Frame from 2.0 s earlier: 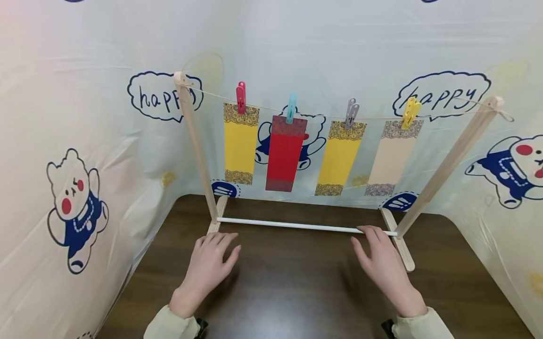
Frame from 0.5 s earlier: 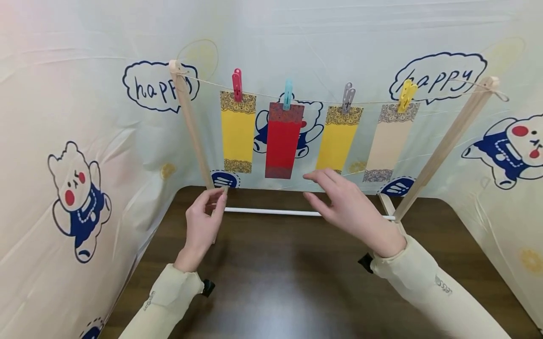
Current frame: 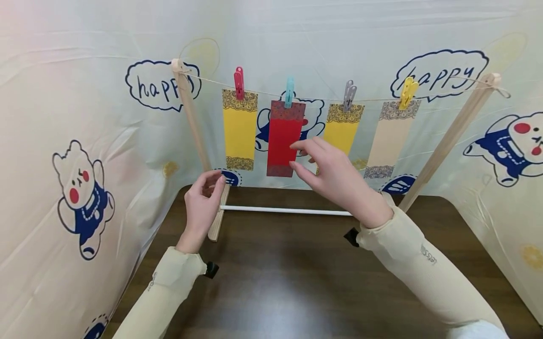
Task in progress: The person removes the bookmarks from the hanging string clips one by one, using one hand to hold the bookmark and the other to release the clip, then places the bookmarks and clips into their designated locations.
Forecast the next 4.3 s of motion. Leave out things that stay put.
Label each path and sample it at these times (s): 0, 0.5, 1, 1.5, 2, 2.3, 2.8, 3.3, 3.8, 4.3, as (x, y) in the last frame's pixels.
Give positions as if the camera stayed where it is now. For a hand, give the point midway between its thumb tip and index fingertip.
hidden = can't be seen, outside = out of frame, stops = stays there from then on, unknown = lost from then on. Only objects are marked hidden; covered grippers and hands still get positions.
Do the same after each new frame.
yellow bookmark with patterned ends: (240, 130) (240, 130) (240, 130) (240, 130) (240, 129) (240, 131) (243, 133) (238, 140) (234, 155) (231, 175)
red clothespin: (239, 83) (239, 83) (239, 83) (239, 83) (239, 82) (239, 84) (237, 79) (237, 72) (249, 75) (258, 84)
left hand: (214, 175) (213, 160) (215, 148) (219, 142) (223, 143) (224, 146) (224, 147) (220, 154) (215, 168) (212, 188)
right hand: (283, 159) (266, 130) (239, 88) (226, 68) (226, 71) (226, 73) (225, 68) (224, 62) (238, 63) (249, 76)

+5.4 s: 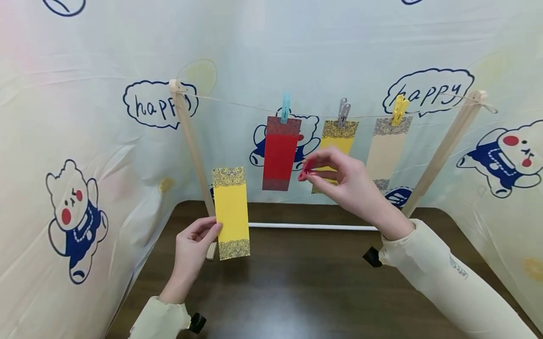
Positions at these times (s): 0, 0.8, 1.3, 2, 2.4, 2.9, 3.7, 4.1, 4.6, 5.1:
yellow bookmark with patterned ends: (232, 213) (233, 226) (236, 231) (240, 243) (238, 250) (236, 258) (232, 262) (229, 267) stops
red clothespin: (306, 171) (338, 197) (356, 210) (374, 232) (380, 238) (381, 244) (384, 250) (381, 250) (380, 257) (379, 261)
left hand: (212, 223) (213, 233) (216, 239) (220, 249) (219, 255) (217, 260) (213, 264) (211, 268) (209, 270) (207, 270)
right hand: (300, 170) (332, 198) (350, 211) (366, 230) (370, 237) (372, 244) (378, 250) (377, 252) (375, 260) (375, 264)

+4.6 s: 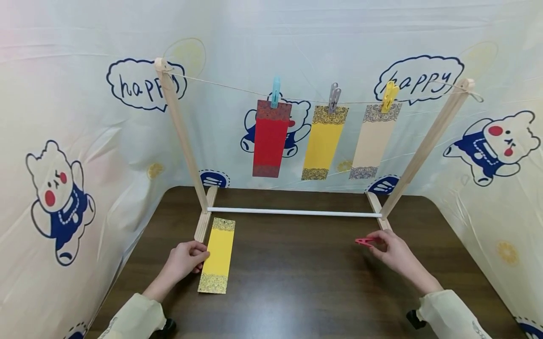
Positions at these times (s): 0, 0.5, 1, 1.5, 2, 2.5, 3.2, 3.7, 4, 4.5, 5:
left hand: (199, 255) (198, 255) (197, 253) (200, 250) (207, 241) (214, 229) (229, 214) (233, 193) (238, 182) (242, 164) (243, 153)
right hand: (361, 245) (361, 249) (360, 254) (360, 253) (356, 242) (348, 230) (323, 210) (311, 182) (309, 165) (303, 138) (282, 100)

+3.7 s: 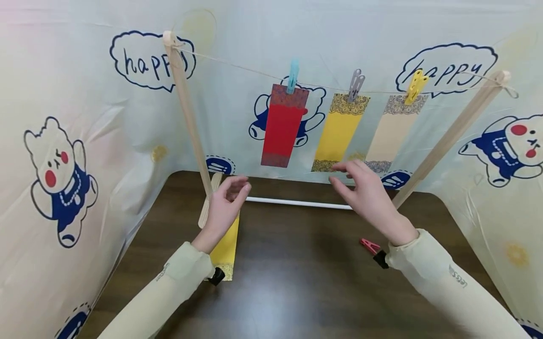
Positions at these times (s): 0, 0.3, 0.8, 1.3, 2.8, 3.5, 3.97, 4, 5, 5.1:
red bookmark with patterned ends: (283, 126) (283, 126) (283, 126) (283, 126) (284, 130) (285, 131) (286, 136) (286, 136) (282, 152) (281, 154)
light blue clothespin: (293, 76) (293, 76) (293, 76) (293, 76) (292, 76) (293, 68) (295, 66) (296, 65) (316, 99) (317, 103)
left hand: (240, 183) (246, 172) (251, 154) (253, 141) (260, 140) (262, 140) (262, 144) (262, 145) (258, 162) (258, 163)
right hand: (324, 175) (323, 157) (320, 129) (301, 86) (285, 62) (287, 54) (291, 51) (291, 51) (312, 91) (312, 96)

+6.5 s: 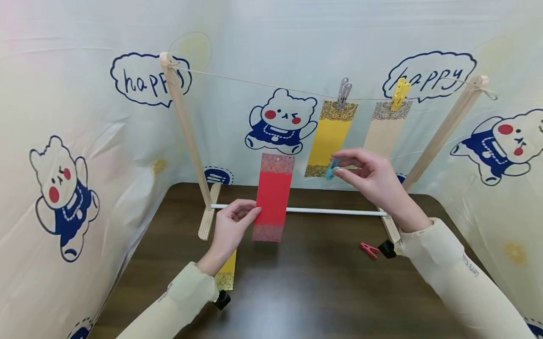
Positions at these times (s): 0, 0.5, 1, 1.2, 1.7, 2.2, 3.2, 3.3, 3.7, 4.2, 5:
red bookmark with patterned ends: (273, 198) (266, 205) (263, 211) (262, 214) (259, 219) (255, 225) (256, 229) (255, 230) (249, 236) (239, 240) (230, 245)
light blue clothespin: (333, 169) (344, 184) (349, 195) (351, 198) (355, 205) (359, 209) (368, 214) (368, 216) (364, 223) (365, 234) (359, 245)
left hand: (251, 207) (246, 214) (243, 220) (242, 223) (238, 228) (236, 233) (236, 236) (235, 238) (229, 244) (220, 246) (214, 249)
right hand: (327, 166) (337, 180) (345, 192) (348, 196) (353, 207) (356, 210) (366, 215) (367, 218) (362, 226) (363, 236) (354, 248)

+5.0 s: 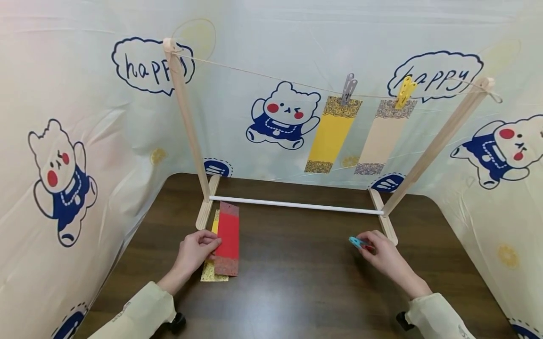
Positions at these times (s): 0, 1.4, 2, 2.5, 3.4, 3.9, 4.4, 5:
light blue clothespin: (356, 243) (354, 250) (356, 253) stops
left hand: (211, 242) (207, 249) (205, 247) (202, 248) (200, 249) (197, 247) (198, 244) (226, 224)
right hand: (351, 246) (349, 254) (352, 258) (351, 259) (351, 260) (349, 256) (350, 253) (347, 244)

